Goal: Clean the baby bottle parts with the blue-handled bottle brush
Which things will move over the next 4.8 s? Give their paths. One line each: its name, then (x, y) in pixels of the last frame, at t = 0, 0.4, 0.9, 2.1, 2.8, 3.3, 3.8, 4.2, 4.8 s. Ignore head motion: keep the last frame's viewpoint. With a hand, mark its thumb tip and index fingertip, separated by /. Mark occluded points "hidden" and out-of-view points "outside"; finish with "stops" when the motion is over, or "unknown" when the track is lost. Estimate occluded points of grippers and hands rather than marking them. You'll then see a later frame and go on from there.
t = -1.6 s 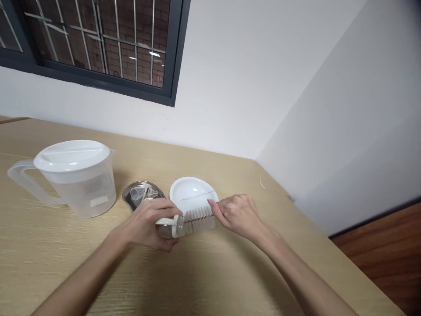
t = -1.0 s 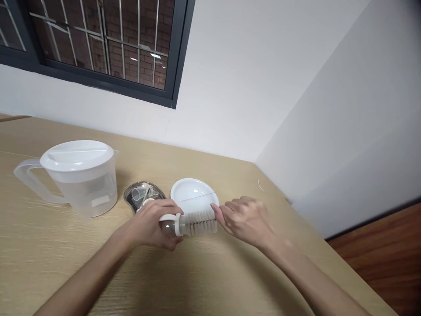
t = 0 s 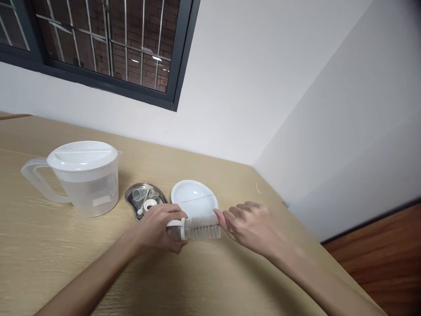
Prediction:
blue-handled bottle brush: (216, 226) (220, 220) (218, 222) (229, 228) (225, 222) (229, 232) (231, 228) (232, 225) (259, 216)
clear baby bottle with white handles: (175, 230) (175, 230) (174, 223) (176, 239) (175, 224) (174, 238) (175, 234) (175, 229) (169, 216)
left hand: (180, 240)/(188, 224) (180, 239)/(189, 222) (182, 234)/(185, 216) (179, 250)/(193, 232) (181, 234)/(186, 218) (177, 253)/(190, 237) (179, 248)/(191, 231) (181, 241)/(188, 226) (176, 225)/(180, 210)
right hand: (219, 210)/(235, 223) (221, 206)/(238, 220) (221, 210)/(236, 222) (229, 213)/(247, 228) (228, 210)/(243, 224) (231, 217)/(245, 230) (232, 214)/(246, 226) (234, 212)/(248, 226) (265, 204)/(283, 224)

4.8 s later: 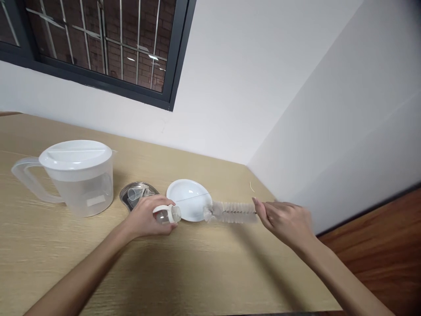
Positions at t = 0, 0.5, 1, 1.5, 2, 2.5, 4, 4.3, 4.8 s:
blue-handled bottle brush: (250, 212) (256, 206) (239, 211) (223, 220) (221, 227) stops
clear baby bottle with white handles: (164, 214) (165, 214) (161, 205) (161, 204) (160, 203) (153, 192) (164, 203) (164, 204) (173, 219)
left hand: (171, 223)/(175, 208) (173, 223)/(177, 206) (173, 215)/(174, 197) (175, 215)/(174, 197) (173, 211)/(172, 195) (164, 195)/(160, 185) (173, 215)/(169, 183) (171, 220)/(169, 185) (176, 239)/(179, 206)
right hand: (256, 202)/(273, 220) (264, 202)/(273, 220) (248, 222)/(245, 213) (225, 223)/(229, 220) (207, 207)/(202, 217) (201, 215)/(199, 230) (217, 184)/(217, 184) (222, 187)/(222, 188) (227, 188)/(227, 189)

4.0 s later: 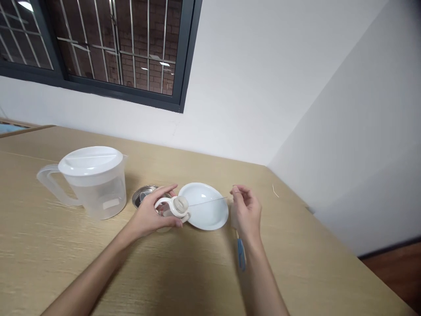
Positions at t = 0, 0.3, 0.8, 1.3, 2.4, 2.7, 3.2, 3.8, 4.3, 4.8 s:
clear baby bottle with white handles: (173, 210) (174, 211) (183, 227) (178, 216) (200, 196) (199, 193) (194, 199) (173, 224) (178, 235) (176, 233)
left hand: (182, 224)/(179, 187) (181, 229)/(179, 190) (187, 250)/(190, 213) (185, 227)/(184, 202) (195, 202)/(204, 195) (196, 202)/(204, 193) (192, 204)/(199, 194) (179, 231)/(173, 200) (185, 245)/(179, 217) (178, 243)/(172, 211)
right hand: (233, 190)/(232, 189) (238, 192)/(239, 193) (245, 193)/(245, 194) (250, 194)/(250, 195) (255, 194)/(253, 194) (255, 194)/(252, 194) (253, 194)/(251, 194) (251, 194)/(249, 194) stops

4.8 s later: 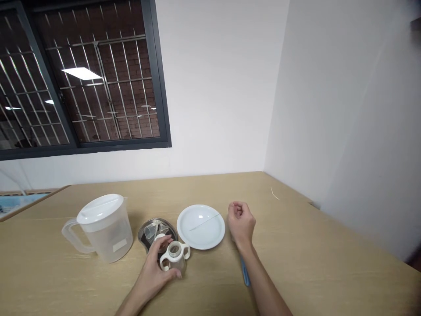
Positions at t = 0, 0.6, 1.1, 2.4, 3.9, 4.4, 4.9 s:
clear straw insert with weighted ball: (162, 228) (162, 228) (162, 228) (162, 228) (162, 222) (173, 236) (176, 246)
left hand: (178, 267)/(170, 238) (151, 201)/(152, 205) (147, 211)/(149, 206) (158, 221)/(153, 215) (158, 226)/(152, 216) (170, 241)/(169, 226) (174, 253)/(178, 237)
right hand: (232, 205)/(233, 206) (229, 205)/(229, 207) (220, 209)/(221, 210) (216, 210)/(216, 211) (215, 211)/(214, 213) stops

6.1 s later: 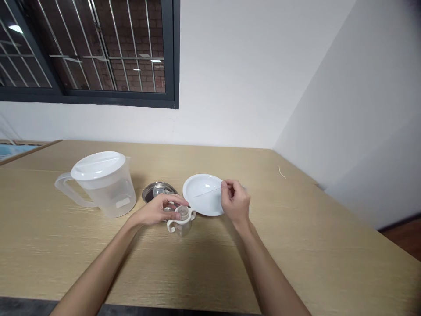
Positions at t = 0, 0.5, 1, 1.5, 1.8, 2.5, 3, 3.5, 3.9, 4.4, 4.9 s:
white bottle collar ring: (169, 207) (169, 207) (169, 207) (169, 207) (169, 207) (169, 207) (166, 204) (167, 188) (157, 185) (150, 179) (149, 181)
clear silicone nipple: (159, 191) (159, 191) (159, 191) (159, 191) (159, 191) (159, 191) hidden hidden hidden hidden (170, 195)
left hand: (183, 218)/(189, 207) (181, 218)/(189, 208) (180, 218)/(188, 208) (176, 223)/(182, 211) (176, 226)/(188, 215) (177, 226)/(187, 214) (155, 182)/(162, 184) (159, 198)/(160, 178) (159, 189)/(159, 176) (156, 181)/(150, 171) (155, 182)/(150, 174)
right hand: (224, 185)/(223, 186) (222, 186)/(221, 187) (220, 187)/(219, 187) (216, 187)/(215, 189) (201, 182)/(199, 184) (166, 202)/(163, 198) (166, 213)/(164, 199) (166, 196)/(167, 184) (154, 188)/(161, 179) (165, 196)/(164, 190) (166, 198)/(165, 190)

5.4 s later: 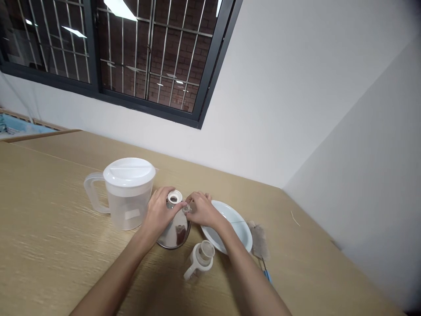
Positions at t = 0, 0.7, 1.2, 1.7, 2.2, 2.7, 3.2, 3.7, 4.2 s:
white bottle collar ring: (174, 198) (186, 205) (185, 203) (189, 209) stops
left hand: (183, 201)/(176, 191) (190, 211)/(183, 191) (189, 210)/(183, 191) (189, 212)/(190, 198) (190, 214)/(191, 200) stops
right hand: (188, 213)/(188, 204) (188, 209)/(189, 197) (190, 208)/(189, 194) (190, 210)/(192, 205) (193, 211)/(193, 207) (196, 212)/(191, 204) (195, 209)/(191, 200) (194, 206)/(192, 200) (196, 214)/(192, 199)

